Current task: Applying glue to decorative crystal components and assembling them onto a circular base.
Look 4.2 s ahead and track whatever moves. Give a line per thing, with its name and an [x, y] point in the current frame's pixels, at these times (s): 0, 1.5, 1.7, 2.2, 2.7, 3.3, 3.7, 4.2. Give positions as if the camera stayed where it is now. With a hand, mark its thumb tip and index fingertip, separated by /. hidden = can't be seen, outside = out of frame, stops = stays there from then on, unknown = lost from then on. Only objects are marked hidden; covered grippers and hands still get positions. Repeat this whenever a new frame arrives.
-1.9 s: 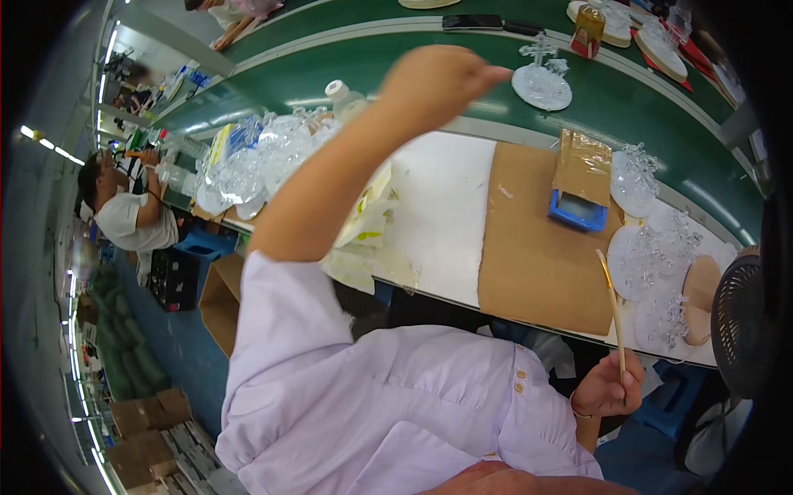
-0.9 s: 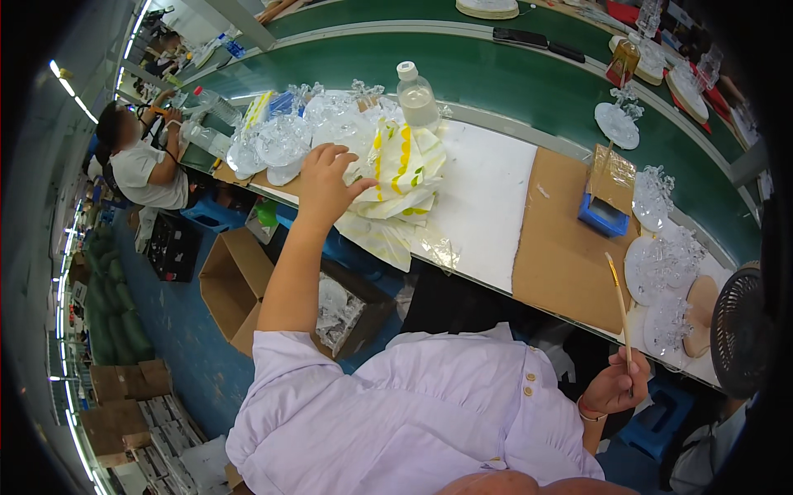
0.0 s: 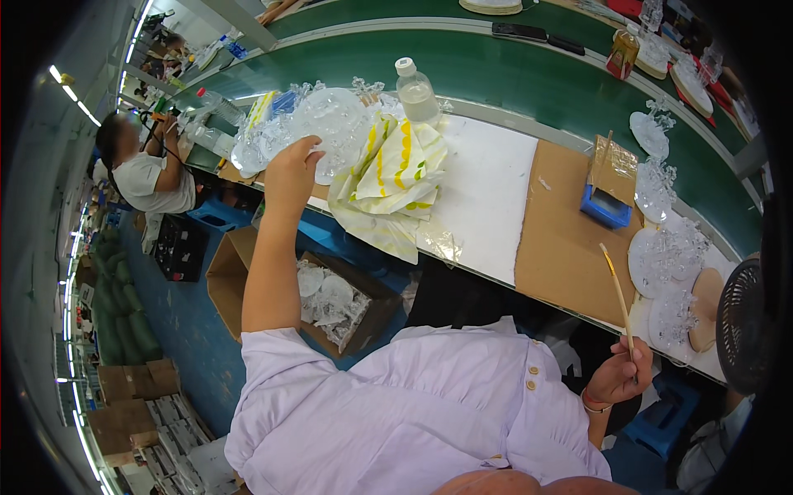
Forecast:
clear crystal ornament on white round base: [330, 126] [558, 230] [560, 222] [563, 223] [563, 226] [563, 222] stops
wooden glue applicator stick: [621, 298] [629, 210] [631, 213] [640, 273] [585, 292] [584, 267] [590, 247] [576, 247]
left hand: [321, 154]/[316, 140] [556, 202]/[557, 190] [559, 199]/[557, 186] [556, 202]/[553, 181] [545, 203]/[544, 186] [546, 208]/[546, 190] [549, 210]/[551, 193] [557, 210]/[558, 195]
right hand: [627, 374]/[639, 351] [641, 213]/[642, 214] [646, 215]/[646, 218] [661, 317]/[662, 308] [591, 322]/[597, 317] [589, 290]/[595, 282] [600, 255]/[602, 250] [588, 261]/[592, 254]

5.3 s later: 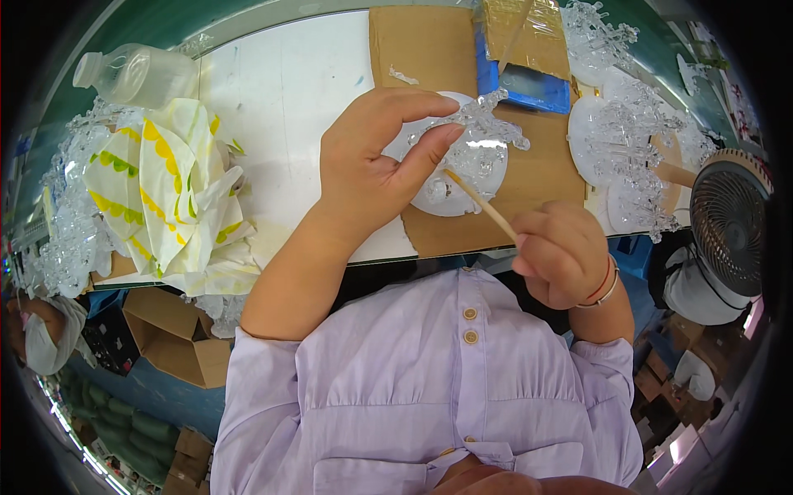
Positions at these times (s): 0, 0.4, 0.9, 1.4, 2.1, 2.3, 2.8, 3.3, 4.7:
wooden glue applicator stick: [492, 213] [526, 195] [529, 194] [522, 205] [520, 198] [528, 176] [540, 170] [620, 152] [578, 230]
left hand: [455, 131]/[447, 108] [439, 135]/[430, 110] [436, 221]/[446, 186] [427, 220]/[443, 195] [434, 144]/[442, 106] [425, 140]/[436, 113] [429, 139]/[440, 112] [425, 148]/[422, 113] [427, 142]/[423, 122]
right hand: [506, 256]/[523, 241] [548, 227]/[565, 213] [561, 240]/[568, 218] [530, 269]/[557, 240] [536, 239]/[550, 227] [558, 208]/[562, 192] [576, 200]/[576, 174] [672, 208]/[663, 187] [637, 314]/[637, 283]

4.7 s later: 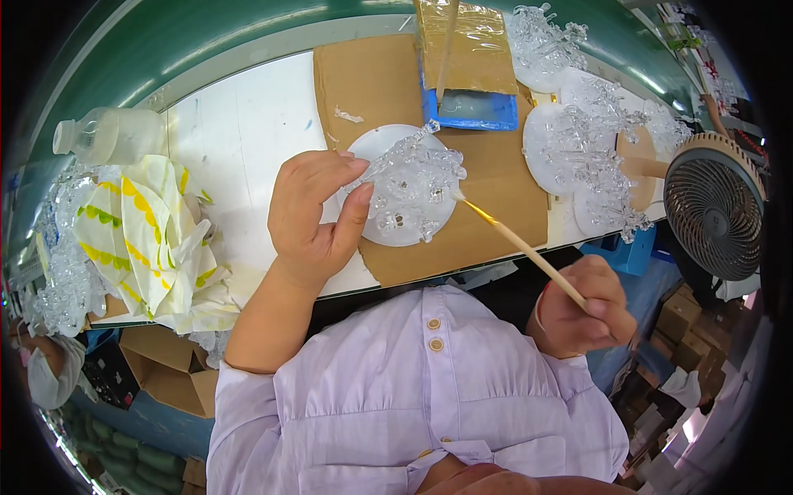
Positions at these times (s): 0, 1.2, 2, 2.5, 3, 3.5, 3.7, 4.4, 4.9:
wooden glue applicator stick: [528, 250] [455, 193] [418, 230] [402, 231] [428, 197] [443, 173] [468, 187] [472, 187] [507, 181]
left hand: [369, 183]/[360, 167] [364, 182]/[358, 167] [361, 175]/[351, 164] [366, 176]/[357, 168] [361, 175]/[356, 168] [359, 174]/[354, 168] [358, 175]/[353, 169] [350, 177]/[345, 167] [343, 179]/[341, 164]
right hand: [595, 328]/[595, 295] [461, 201]/[474, 194] [405, 246]/[431, 238] [399, 291]/[430, 276] [418, 194]/[442, 193] [430, 163]/[452, 160] [478, 185]/[494, 183] [474, 216]/[488, 196] [501, 190]/[518, 175]

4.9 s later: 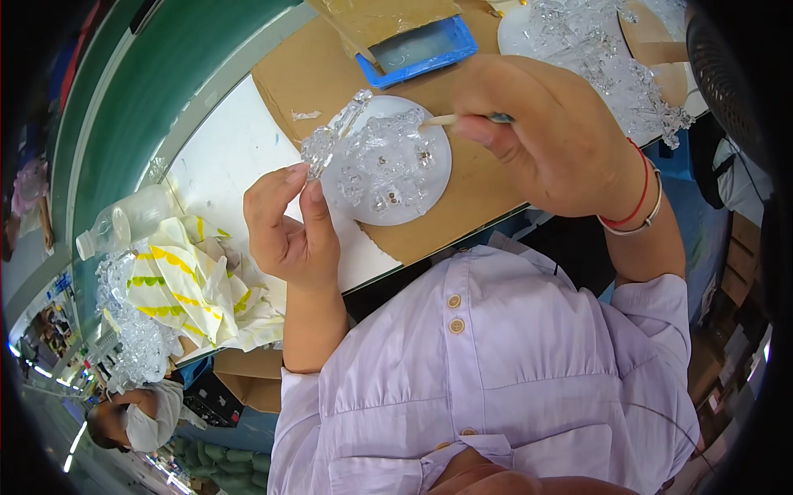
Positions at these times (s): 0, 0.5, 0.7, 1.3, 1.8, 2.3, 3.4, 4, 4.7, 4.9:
clear crystal ornament on white round base: [382, 158] [383, 157] [379, 157] [378, 157] [376, 156] [379, 156] [382, 171] [387, 180] [385, 189] [383, 189]
wooden glue applicator stick: [458, 120] [490, 122] [476, 114] [528, 153] [524, 183] [509, 199] [507, 217] [547, 196] [512, 195] [511, 217]
left hand: [313, 180]/[299, 171] [306, 182]/[286, 174] [295, 187]/[277, 178] [292, 183]/[275, 176] [291, 179]/[275, 172] [296, 172]/[284, 167] [300, 191]/[262, 176] [296, 201]/[290, 176] [310, 233]/[291, 218] [310, 231]/[291, 216]
right hand: [458, 134]/[467, 108] [493, 137]/[501, 120] [478, 129]/[487, 111] [542, 167]/[547, 157] [535, 200]/[545, 190] [520, 223]/[533, 218] [524, 234]/[530, 230] [572, 206]/[572, 199] [520, 201]/[528, 198] [517, 226]/[528, 223]

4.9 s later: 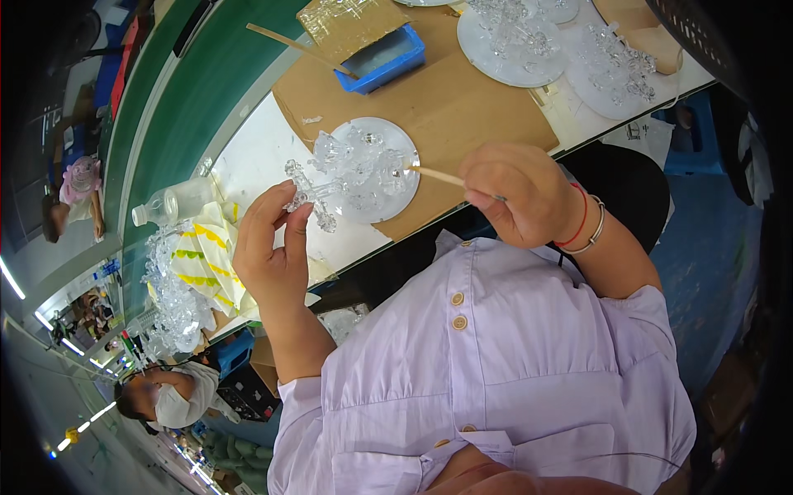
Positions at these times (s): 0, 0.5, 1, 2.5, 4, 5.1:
clear crystal ornament on white round base: [363, 171] [362, 171] [362, 167] [352, 154] [366, 161] [363, 165]
wooden glue applicator stick: [456, 181] [449, 157] [466, 171] [457, 130] [459, 153] [492, 137]
left hand: [306, 204]/[290, 190] [309, 205]/[292, 191] [312, 202]/[292, 188] [314, 184]/[292, 171] [356, 201]/[324, 191] [348, 204]/[326, 192]
right hand: [466, 189]/[471, 183] [462, 162]/[464, 156] [483, 174]/[485, 168] [479, 117]/[485, 111] [479, 144]/[484, 143] [529, 127]/[528, 126]

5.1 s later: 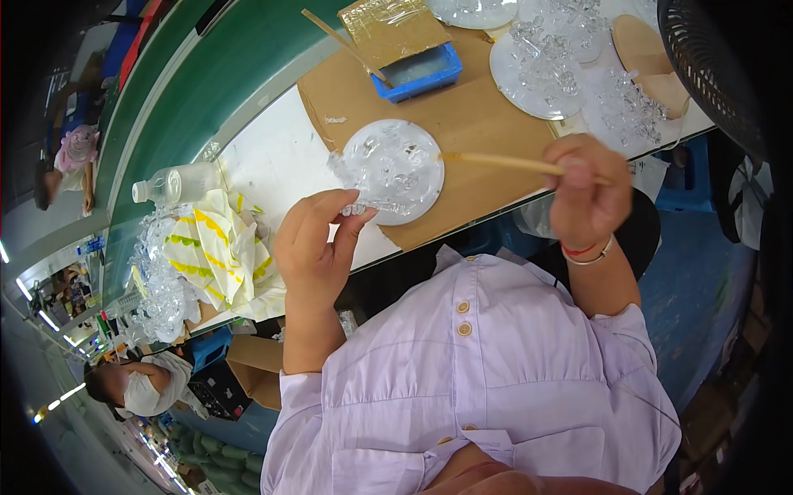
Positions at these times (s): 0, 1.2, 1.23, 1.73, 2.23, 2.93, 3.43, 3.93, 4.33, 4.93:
clear crystal ornament on white round base: [389, 172] [384, 168] [386, 167] [388, 170] [399, 166] [404, 171] [410, 173] stops
wooden glue applicator stick: [523, 163] [519, 146] [517, 152] [493, 166] [496, 160] [484, 197] [501, 177] [496, 197] [498, 194] [504, 191]
left hand: [368, 209]/[351, 194] [385, 205]/[368, 193] [384, 205]/[367, 193] [374, 211]/[354, 192] [388, 205]/[373, 196] [404, 209]/[387, 204] [413, 208]/[397, 207] [424, 200]/[408, 204] [427, 202]/[410, 198] [406, 228]/[387, 188]
right hand: [557, 159]/[555, 157] [569, 136]/[566, 124] [564, 148]/[561, 137] [508, 156]/[513, 156] [510, 152]/[515, 149] [498, 195]/[506, 197] [514, 171]/[522, 172] [512, 190]/[520, 192] [514, 193]/[521, 192] [523, 185]/[529, 188]

